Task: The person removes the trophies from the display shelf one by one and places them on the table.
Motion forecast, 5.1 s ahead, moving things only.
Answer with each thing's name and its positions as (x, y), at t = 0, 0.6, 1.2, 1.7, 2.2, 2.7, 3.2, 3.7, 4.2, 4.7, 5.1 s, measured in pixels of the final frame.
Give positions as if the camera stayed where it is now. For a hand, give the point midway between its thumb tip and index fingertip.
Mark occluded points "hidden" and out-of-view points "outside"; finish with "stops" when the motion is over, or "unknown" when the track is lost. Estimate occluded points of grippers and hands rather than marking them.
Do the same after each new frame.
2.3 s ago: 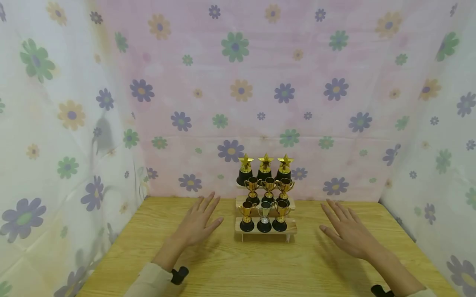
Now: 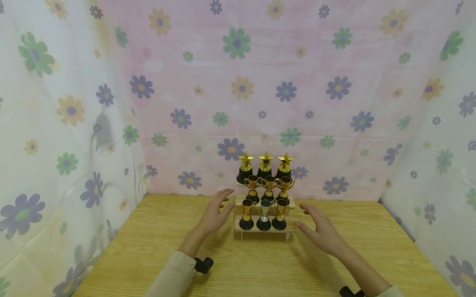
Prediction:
gold cup trophy: (280, 214) (280, 214) (280, 214) (280, 214) (280, 215) (280, 214) (280, 215) (281, 215) (284, 215) (288, 216) (295, 216)
right hand: (292, 213) (287, 216) (282, 218) (277, 220) (272, 220) (271, 220) (271, 222) (273, 221) (276, 222) (280, 221) (285, 221)

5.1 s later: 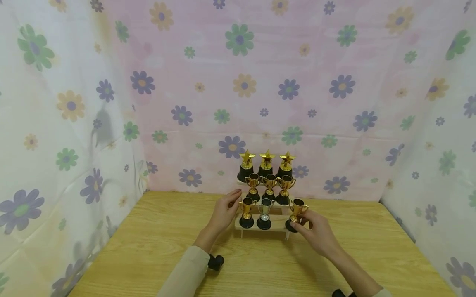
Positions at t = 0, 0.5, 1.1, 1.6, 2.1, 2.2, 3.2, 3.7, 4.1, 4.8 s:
gold cup trophy: (295, 215) (301, 215) (311, 215) (316, 214) (319, 215) (319, 216) (324, 222) stops
right hand: (286, 220) (293, 221) (302, 219) (307, 218) (311, 220) (312, 221) (316, 226) (316, 227) (317, 228) (323, 228)

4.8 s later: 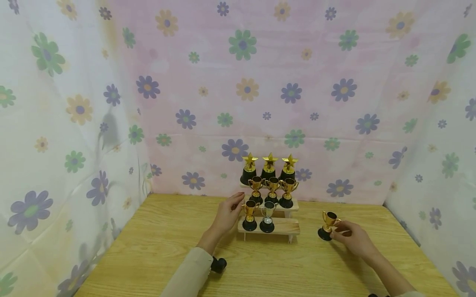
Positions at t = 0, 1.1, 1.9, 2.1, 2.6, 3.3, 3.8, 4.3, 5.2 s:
right hand: (326, 231) (331, 239) (308, 235) (301, 232) (286, 225) (268, 223) (263, 222) stops

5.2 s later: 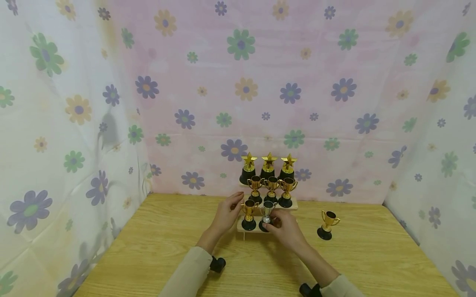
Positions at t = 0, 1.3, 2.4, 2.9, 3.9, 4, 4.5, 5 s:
silver cup trophy: (266, 216) (270, 217) (288, 223) (297, 224) (309, 225) (309, 224) (310, 226) (309, 229)
right hand: (259, 224) (262, 226) (280, 229) (290, 230) (300, 231) (301, 231) (302, 232) (301, 235)

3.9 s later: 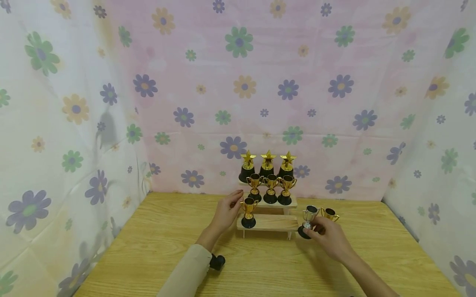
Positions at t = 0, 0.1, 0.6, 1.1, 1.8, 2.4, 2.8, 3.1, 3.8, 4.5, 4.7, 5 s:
right hand: (300, 229) (301, 229) (302, 230) (301, 232) (303, 236) (303, 236) (306, 237) (309, 237) (307, 241) (287, 235) (279, 230) (270, 226)

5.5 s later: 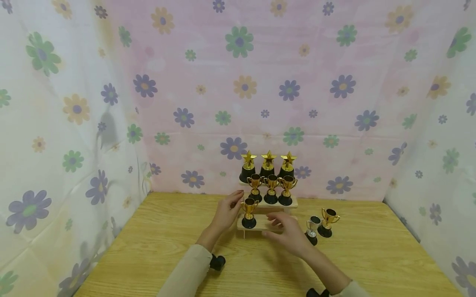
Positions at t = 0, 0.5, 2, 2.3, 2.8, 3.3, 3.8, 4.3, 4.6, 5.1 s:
gold cup trophy: (249, 213) (249, 213) (249, 213) (250, 213) (256, 215) (264, 220) (274, 224) (286, 228) (292, 232) (304, 238)
right hand: (258, 224) (252, 223) (242, 217) (242, 217) (249, 220) (257, 225) (266, 229) (278, 233) (284, 237) (296, 243)

